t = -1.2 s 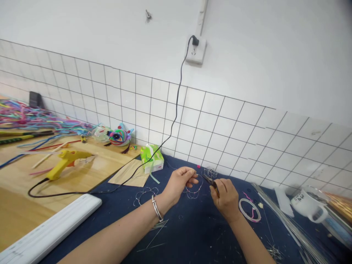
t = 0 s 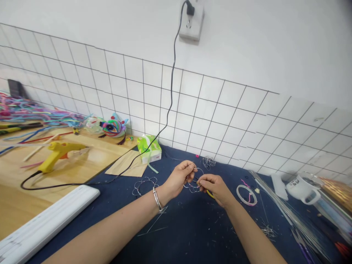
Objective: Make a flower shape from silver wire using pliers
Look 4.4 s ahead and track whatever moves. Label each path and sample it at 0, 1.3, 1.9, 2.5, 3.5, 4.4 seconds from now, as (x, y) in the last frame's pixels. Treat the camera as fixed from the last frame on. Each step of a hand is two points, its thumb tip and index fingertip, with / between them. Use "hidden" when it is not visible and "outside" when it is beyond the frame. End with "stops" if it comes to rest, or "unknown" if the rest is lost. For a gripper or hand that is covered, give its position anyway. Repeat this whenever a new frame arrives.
yellow-handled pliers: (209, 192) (209, 192) (209, 192) hidden hidden (204, 185)
silver wire flower: (194, 182) (195, 185) (196, 194) (194, 193) (197, 191) (191, 183)
left hand: (195, 165)/(195, 169) (193, 170)/(194, 173) (198, 178)/(199, 183) (194, 179)/(196, 182) (195, 179)/(197, 184) (191, 169)/(193, 172)
right hand: (202, 182)/(199, 183) (203, 179)/(199, 184) (202, 177)/(202, 186) (200, 182)/(198, 186) (200, 181)/(199, 183) (206, 197)/(206, 184)

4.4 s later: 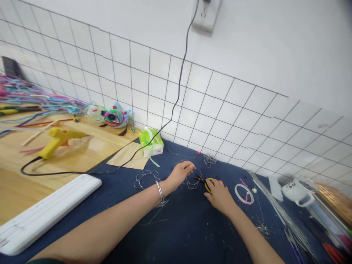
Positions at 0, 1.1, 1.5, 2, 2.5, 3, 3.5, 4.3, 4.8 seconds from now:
silver wire flower: (193, 180) (194, 186) (194, 188) (194, 188) (192, 188) (194, 187) (191, 184) (194, 184) (197, 184)
left hand: (194, 166)/(195, 169) (198, 175)/(197, 177) (199, 177)/(199, 180) (200, 179)/(199, 180) (199, 178)/(199, 180) (198, 177)/(198, 178) (197, 175)/(197, 177) (199, 176)/(197, 178) (199, 179)/(196, 180)
right hand: (207, 193)/(207, 182) (211, 187)/(210, 185) (209, 191)/(209, 187) (208, 190)/(208, 188) (208, 191)/(208, 190) (209, 189)/(209, 190) stops

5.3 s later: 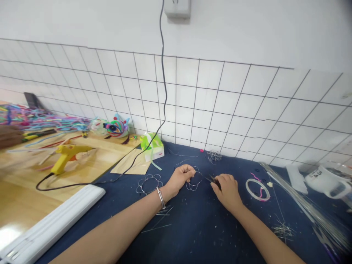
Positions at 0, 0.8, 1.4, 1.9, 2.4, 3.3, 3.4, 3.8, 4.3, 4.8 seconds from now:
silver wire flower: (194, 180) (201, 191) (200, 195) (203, 187) (201, 199) (201, 188) (203, 189) (202, 190) (200, 193) (202, 189)
left hand: (195, 171)/(194, 174) (203, 184)/(202, 186) (201, 179)/(200, 183) (201, 177)/(202, 179) (204, 187)/(205, 188) (202, 181)/(202, 180) (203, 183)/(203, 183) (204, 184)/(204, 184) (204, 187)/(204, 189) (203, 182)/(203, 184)
right hand: (215, 183)/(216, 181) (210, 185)/(207, 189) (207, 189)/(204, 192) (213, 183)/(210, 186) (210, 185)/(208, 189) (213, 183)/(210, 186) (214, 183)/(211, 186) (213, 184)/(210, 186) (211, 185)/(209, 188) (213, 181)/(210, 181)

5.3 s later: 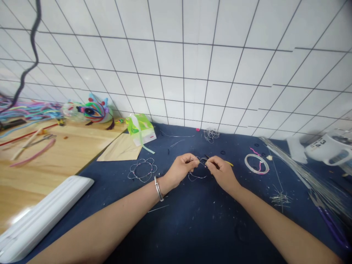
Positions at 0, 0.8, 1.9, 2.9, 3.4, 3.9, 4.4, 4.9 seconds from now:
silver wire flower: (199, 169) (200, 168) (197, 176) (195, 173) (196, 174) (196, 173) (199, 163) (181, 163)
left hand: (199, 161)/(199, 164) (198, 158)/(200, 160) (199, 163)/(199, 166) (196, 159)/(198, 162) (197, 160)/(197, 164) (198, 159)/(198, 164) (194, 156)/(195, 159) (174, 162)/(177, 154)
right hand: (210, 163)/(208, 167) (211, 161)/(211, 166) (207, 165)/(206, 168) (207, 166)/(205, 166) (208, 164)/(205, 164) (208, 164)/(207, 167) (213, 160)/(210, 162) (204, 173)/(200, 169)

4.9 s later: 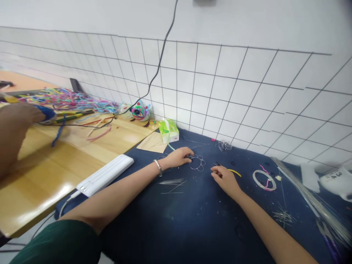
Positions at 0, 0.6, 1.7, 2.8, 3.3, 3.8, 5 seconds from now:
left hand: (192, 161)/(195, 155) (185, 164)/(186, 167) (190, 168)/(189, 168) (187, 166)/(188, 162) (187, 166)/(189, 161) (189, 168)/(193, 157) (190, 167)/(192, 157)
right hand: (215, 174)/(212, 171) (197, 169)/(193, 166) (196, 171)/(199, 160) (193, 168)/(197, 159) (194, 168)/(197, 159) (194, 168)/(194, 157) (194, 168)/(193, 157)

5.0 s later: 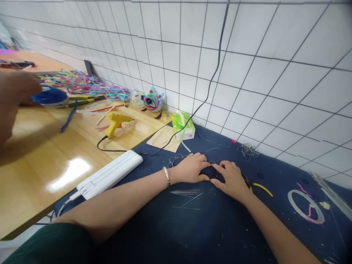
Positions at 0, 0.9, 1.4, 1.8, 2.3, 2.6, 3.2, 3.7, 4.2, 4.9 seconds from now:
short straight silver wire: hidden hidden hidden hidden hidden hidden (200, 195) (201, 193) (211, 185) (215, 185)
left hand: (210, 180)/(213, 166) (207, 169)/(209, 167) (188, 179)/(188, 180) (188, 188)/(186, 191) (188, 185)/(189, 189) (191, 185)/(192, 190) (190, 193)/(191, 197) (188, 195)/(186, 194) (208, 187)/(209, 192) (215, 189)/(213, 197)
right hand: (214, 179)/(214, 165) (228, 175)/(221, 167) (224, 177)/(218, 173) (224, 176)/(219, 172) (224, 175)/(218, 173) (211, 191)/(207, 186) (206, 198)/(207, 202) (213, 190)/(212, 193) (219, 186)/(216, 189) (221, 183)/(217, 186)

